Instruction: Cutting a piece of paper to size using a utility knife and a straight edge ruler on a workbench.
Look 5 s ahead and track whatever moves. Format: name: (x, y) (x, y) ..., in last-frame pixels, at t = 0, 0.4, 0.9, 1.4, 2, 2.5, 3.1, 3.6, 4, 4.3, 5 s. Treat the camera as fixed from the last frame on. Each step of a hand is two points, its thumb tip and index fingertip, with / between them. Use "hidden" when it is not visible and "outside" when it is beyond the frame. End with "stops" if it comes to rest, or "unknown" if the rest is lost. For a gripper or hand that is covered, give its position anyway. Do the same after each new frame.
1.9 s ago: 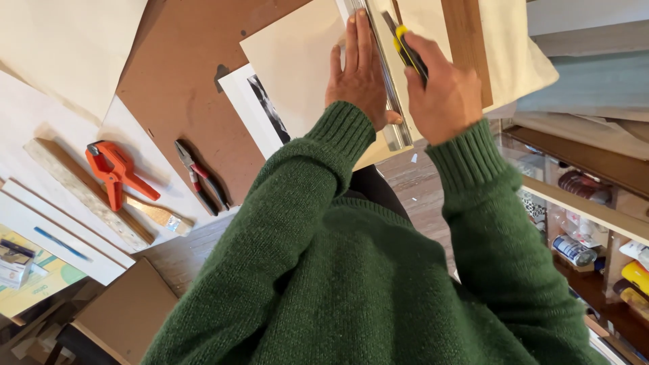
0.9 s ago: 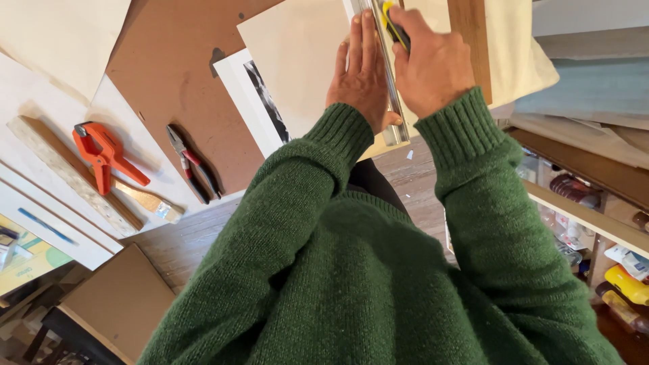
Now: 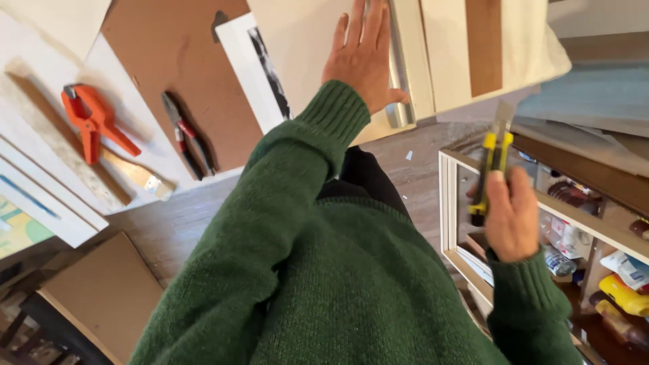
yellow and black utility knife: (493, 167) (278, 133) (203, 99) (224, 83) (224, 83) (224, 83) (224, 83) (224, 83) (224, 83) (210, 89) (488, 171)
orange spring clamp: (93, 120) (68, 120) (68, 120) (319, 190) (434, 219) (413, 170) (407, 142) (399, 132) (408, 133) stops
left hand: (407, 98)/(378, 3) (141, 114)/(88, 106) (110, 122)/(41, 106) (342, 222)/(350, 149) unknown
right hand: (490, 175)/(491, 185) (274, 159)/(296, 147) (216, 149)/(234, 126) (304, 223)/(310, 179) (408, 237)/(411, 212) (406, 200)/(418, 186) (403, 168)/(413, 157) (395, 158)/(407, 140) (430, 147)/(448, 124) (451, 148)/(456, 137) (496, 162)/(487, 154)

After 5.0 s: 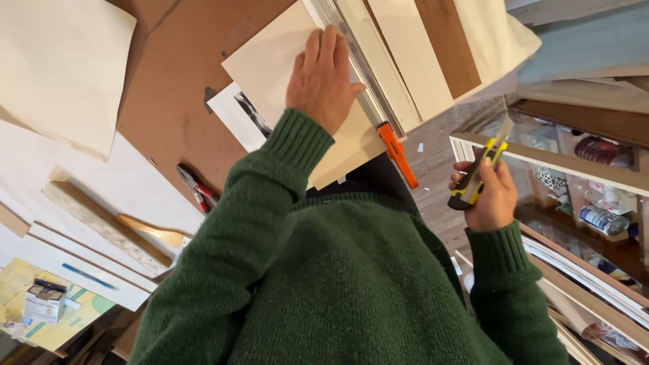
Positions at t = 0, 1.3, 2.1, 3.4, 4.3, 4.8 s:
yellow and black utility knife: (481, 170) (351, 28) (423, 145) (420, 140) (406, 70) (409, 68)
left hand: (363, 88)/(335, 37) (353, 60)/(323, 1) (362, 62)/outside unknown
right hand: (487, 160)/(477, 153) (360, 44)/(350, 9) (428, 159)/(421, 135) (418, 153)/(430, 131) (414, 78)/(419, 45) (416, 76)/(422, 46)

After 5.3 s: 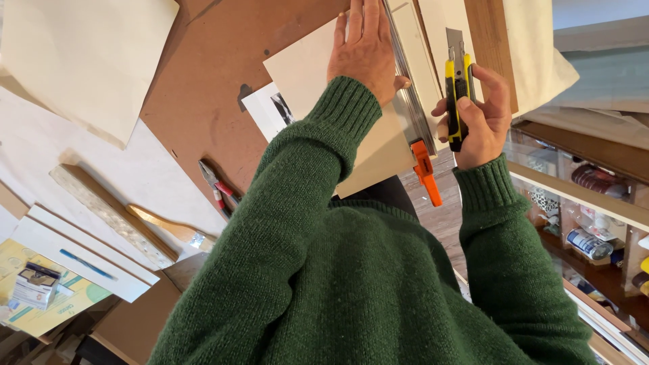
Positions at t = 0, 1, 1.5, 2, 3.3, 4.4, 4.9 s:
yellow and black utility knife: (458, 91) (416, 44) (410, 36) (450, 137) (408, 40) (453, 170) (498, 203)
left hand: (407, 79)/outside (401, 79)/outside (403, 78)/(371, 6) (409, 76)/(373, 16) (399, 77)/outside (405, 73)/(368, 8) (403, 71)/(367, 9)
right hand: (463, 99)/(473, 69) (423, 58)/(418, 32) (423, 52)/(415, 25) (455, 147)/(450, 127) (407, 62)/(414, 22) (460, 190)/(458, 169) (495, 215)/(509, 206)

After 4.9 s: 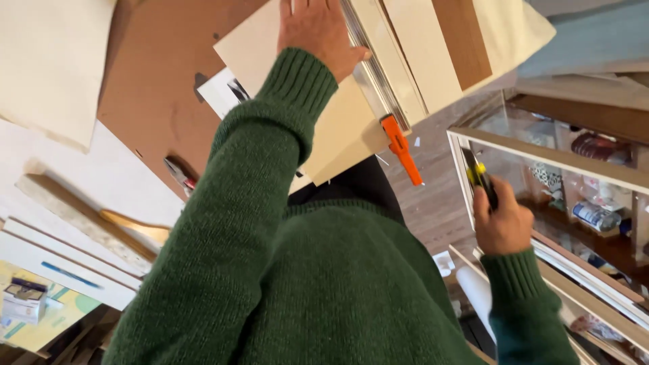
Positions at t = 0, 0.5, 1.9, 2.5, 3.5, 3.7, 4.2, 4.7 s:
yellow and black utility knife: (481, 179) (389, 51) (398, 100) (483, 167) outside outside (380, 72) (474, 237)
right hand: (479, 192)/(492, 182) (393, 66)/(393, 27) (405, 115)/(404, 96) (483, 182)/(489, 175) (354, 19)/outside (356, 21)/outside (393, 90)/(388, 64) (463, 203)/(459, 193)

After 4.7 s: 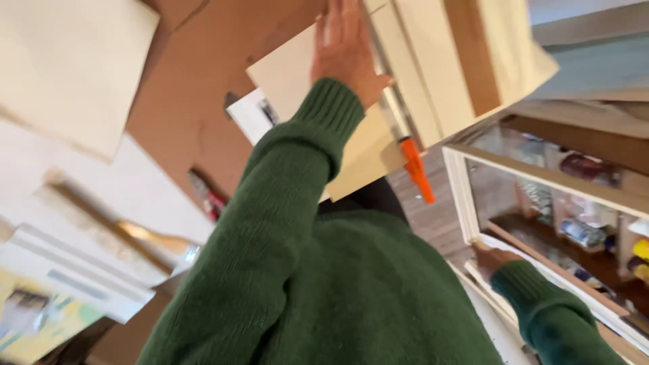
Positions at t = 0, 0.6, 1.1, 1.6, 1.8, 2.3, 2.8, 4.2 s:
yellow and black utility knife: (477, 246) (523, 84) (576, 55) (382, 25) (373, 22) (371, 21) (367, 22) (528, 140)
left hand: (388, 72)/outside (386, 73)/(340, 0) (382, 72)/(338, 0) (379, 69)/outside (376, 67)/outside (376, 68)/outside (381, 70)/outside (374, 75)/outside
right hand: (466, 213)/(462, 203) (524, 97)/(535, 90) (576, 77)/(580, 60) (385, 42)/(385, 9) (377, 41)/(375, 8) (378, 40)/(374, 9) (372, 53)/(376, 6) (523, 152)/(534, 150)

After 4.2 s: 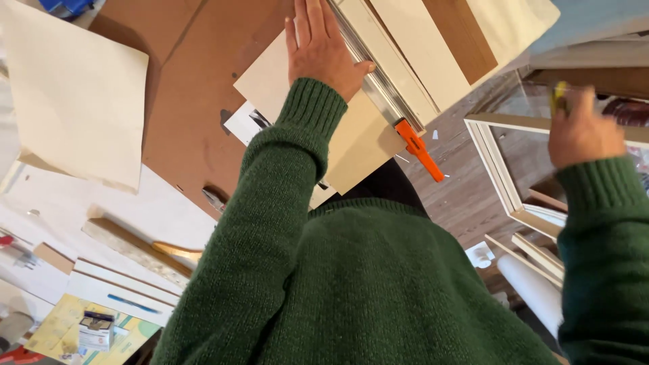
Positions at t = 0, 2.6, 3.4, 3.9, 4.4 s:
yellow and black utility knife: (560, 99) (450, 193) (432, 74) (345, 20) (336, 18)
left hand: (372, 59)/outside (361, 58)/(343, 25) (357, 56)/(307, 4) (350, 57)/(307, 4) (349, 57)/(307, 3)
right hand: (555, 114)/(569, 110) (451, 205)/(459, 187) (431, 94)/(439, 60) (353, 34)/(350, 4) (346, 34)/(341, 11)

